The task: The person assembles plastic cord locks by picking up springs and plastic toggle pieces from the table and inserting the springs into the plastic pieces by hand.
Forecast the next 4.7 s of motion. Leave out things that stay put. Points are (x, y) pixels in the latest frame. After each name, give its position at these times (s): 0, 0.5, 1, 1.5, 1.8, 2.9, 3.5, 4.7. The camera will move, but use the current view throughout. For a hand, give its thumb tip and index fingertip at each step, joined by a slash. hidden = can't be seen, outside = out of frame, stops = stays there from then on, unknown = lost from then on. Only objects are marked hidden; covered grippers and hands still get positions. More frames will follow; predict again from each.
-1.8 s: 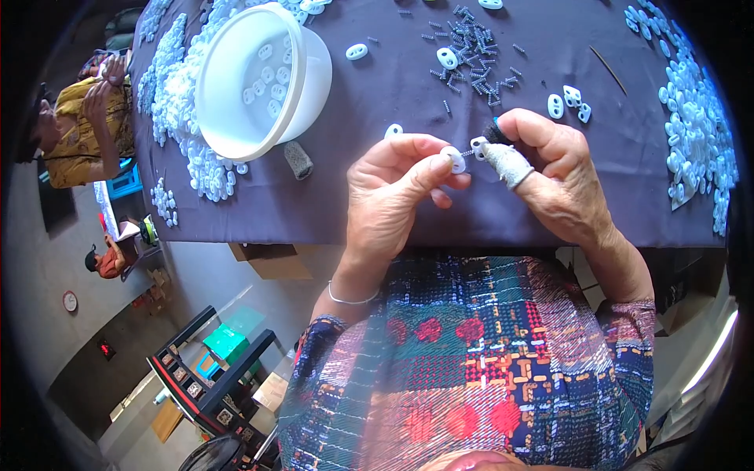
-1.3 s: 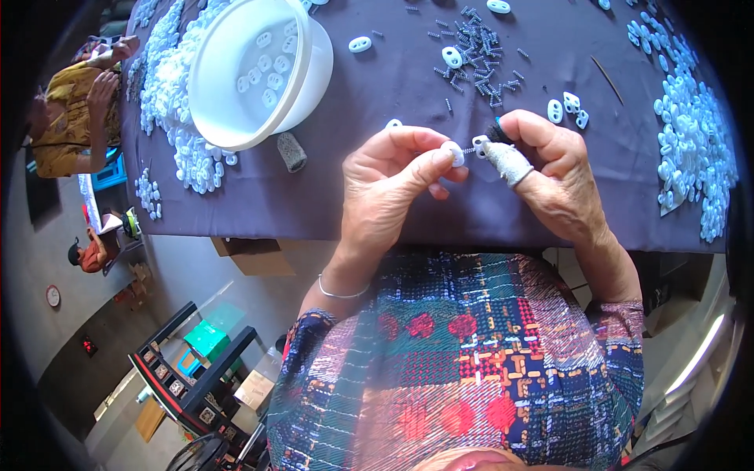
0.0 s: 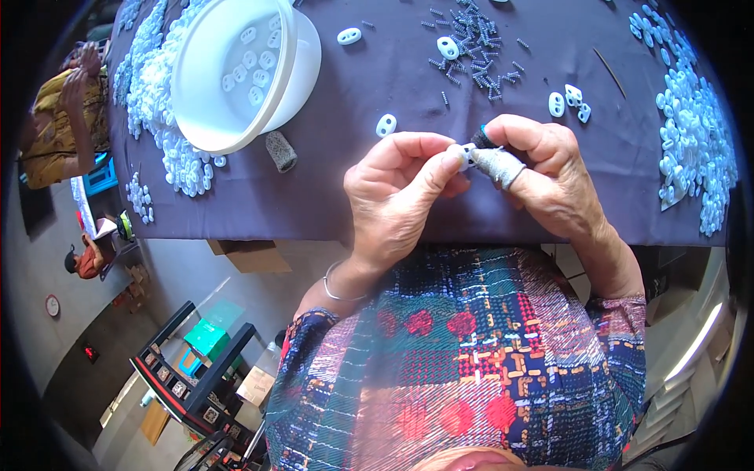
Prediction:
left hand: (454, 157)/(446, 143) (457, 159)/(449, 145) (452, 146)/(444, 136) (446, 145)/(445, 140) (452, 152)/(453, 149) (448, 165)/(445, 160) (448, 167)/(446, 161) (452, 158)/(451, 154)
right hand: (484, 156)/(481, 149) (480, 159)/(474, 157) (477, 154)/(478, 131) (467, 169)/(476, 137) (475, 170)/(476, 148) (461, 178)/(467, 165) (465, 180)/(467, 165) (469, 170)/(471, 161)

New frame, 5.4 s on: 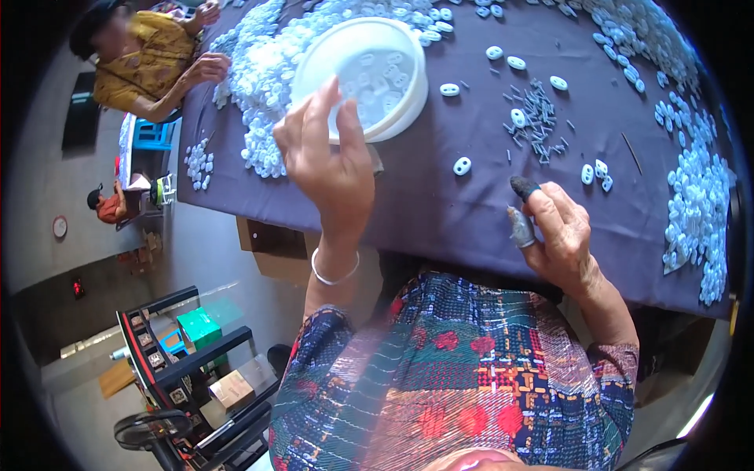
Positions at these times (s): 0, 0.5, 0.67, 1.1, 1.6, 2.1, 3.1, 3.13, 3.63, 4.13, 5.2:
white cord lock plunger: (602, 166) (602, 166) (602, 166) (602, 166) (602, 166) (602, 166) (593, 170) (589, 167) (529, 179) (514, 185) (530, 177)
left hand: (353, 101)/(348, 88) (463, 179)/(459, 171) (470, 179)/(470, 169) (505, 159)/(498, 150) (497, 179)/(494, 168) (498, 198)/(494, 186) (585, 175)/(579, 163) (580, 175)/(575, 164) (519, 182)/(520, 178) (505, 186)/(507, 179) (521, 184)/(523, 179)
right hand: (519, 211)/(523, 189) (506, 217)/(512, 205) (531, 200)/(538, 192) (545, 191)/(556, 178) (519, 206)/(526, 190) (509, 212)/(517, 197) (647, 175)/(650, 151) (641, 174)/(645, 152) (585, 170)/(590, 156) (539, 193)/(549, 177) (537, 196)/(537, 171)

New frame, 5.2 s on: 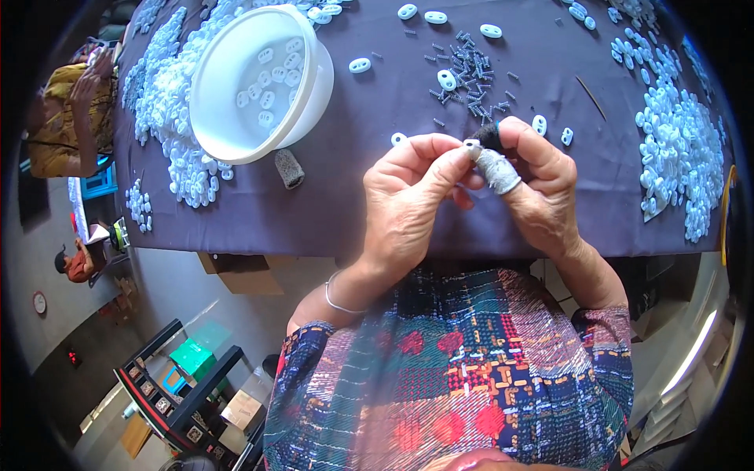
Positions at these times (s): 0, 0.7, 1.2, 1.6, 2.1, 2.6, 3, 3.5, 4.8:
white cord lock plunger: (471, 147) (483, 152) (464, 172) (459, 180) (457, 182) (456, 177) (456, 178) (461, 172) (459, 169)
left hand: (461, 157)/(465, 149) (438, 172)/(437, 163) (449, 187)/(431, 158) (446, 190)/(432, 163) (445, 191)/(432, 167) (446, 188)/(432, 158) (444, 188)/(429, 155) (422, 169)/(420, 160) (443, 171)/(439, 175)
right hand: (484, 166)/(480, 136) (490, 167)/(490, 131) (476, 183)/(480, 160) (473, 186)/(477, 167) (472, 196)/(473, 174) (471, 188)/(473, 176) (467, 185)/(468, 174) (469, 175)/(468, 172) (469, 174)/(466, 173)

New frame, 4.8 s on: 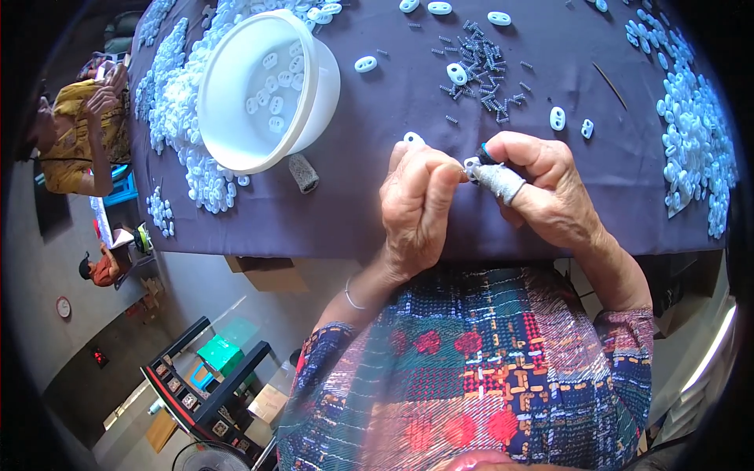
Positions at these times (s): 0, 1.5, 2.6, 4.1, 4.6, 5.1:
white oval cord lock shell: (413, 141) (420, 141) (505, 173) (444, 186) (447, 190) (452, 193)
white cord lock plunger: (472, 168) (482, 157) (529, 114) (474, 175) (470, 183) (466, 187)
small metal spring: (462, 172) (467, 158) (513, 111) (460, 180) (460, 187) hidden
left hand: (457, 171)/(454, 174) (416, 149)/(401, 138) (494, 177)/(496, 164) (437, 187)/(433, 167) (442, 190)/(437, 174) (448, 192)/(443, 176)
right hand: (485, 172)/(482, 171) (489, 162)/(488, 156) (543, 131)/(531, 111) (489, 185)/(493, 171) (486, 194)/(490, 180) (484, 199)/(488, 184)

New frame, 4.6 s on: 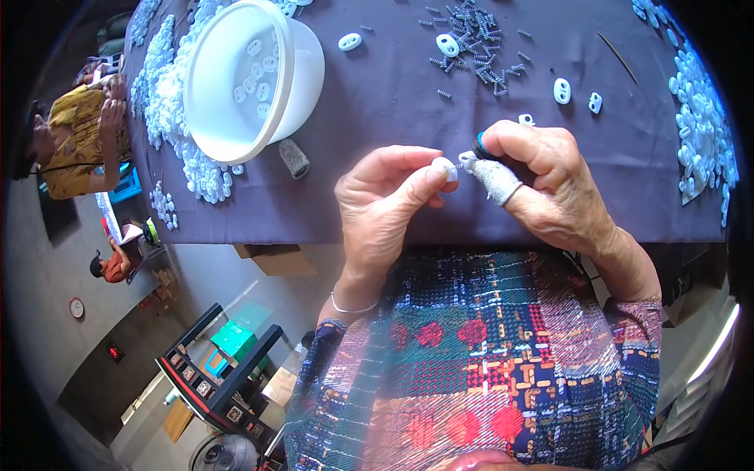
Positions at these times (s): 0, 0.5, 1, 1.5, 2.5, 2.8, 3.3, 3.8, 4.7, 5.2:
white oval cord lock shell: (444, 170) (450, 172) (453, 172) (454, 174) (456, 160) (459, 158) (461, 168) (458, 173) stops
left hand: (438, 170)/(433, 152) (445, 172)/(439, 155) (448, 173)/(442, 156) (452, 176)/(443, 160) (444, 156)/(440, 151) (448, 156)/(444, 151) (454, 171)/(461, 167) (453, 176)/(459, 170) (455, 177)/(458, 175) (453, 178)/(456, 176)
right hand: (486, 174)/(490, 157) (484, 178)/(489, 163) (482, 178)/(487, 164) (480, 180)/(484, 167) (462, 183)/(471, 152) (465, 179)/(480, 158) (471, 182)/(480, 167) (470, 192)/(480, 179) stops

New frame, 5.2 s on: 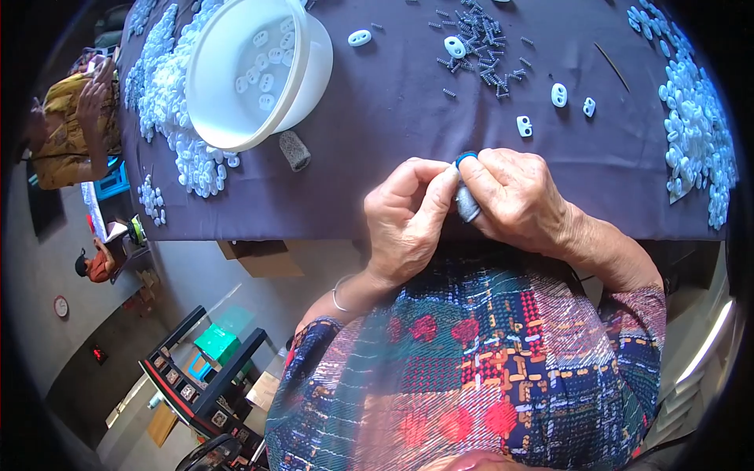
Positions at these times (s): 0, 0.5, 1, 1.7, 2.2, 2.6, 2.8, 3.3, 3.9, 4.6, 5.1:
right hand: (469, 189)/(474, 177) (471, 187)/(476, 175) (466, 187)/(468, 171) (471, 162)/(476, 158) (475, 168)/(477, 158) (469, 184)/(470, 150) (471, 183)/(471, 156) (470, 188)/(470, 156) (476, 185)/(480, 165) (472, 187)/(481, 172) (472, 194)/(478, 180)

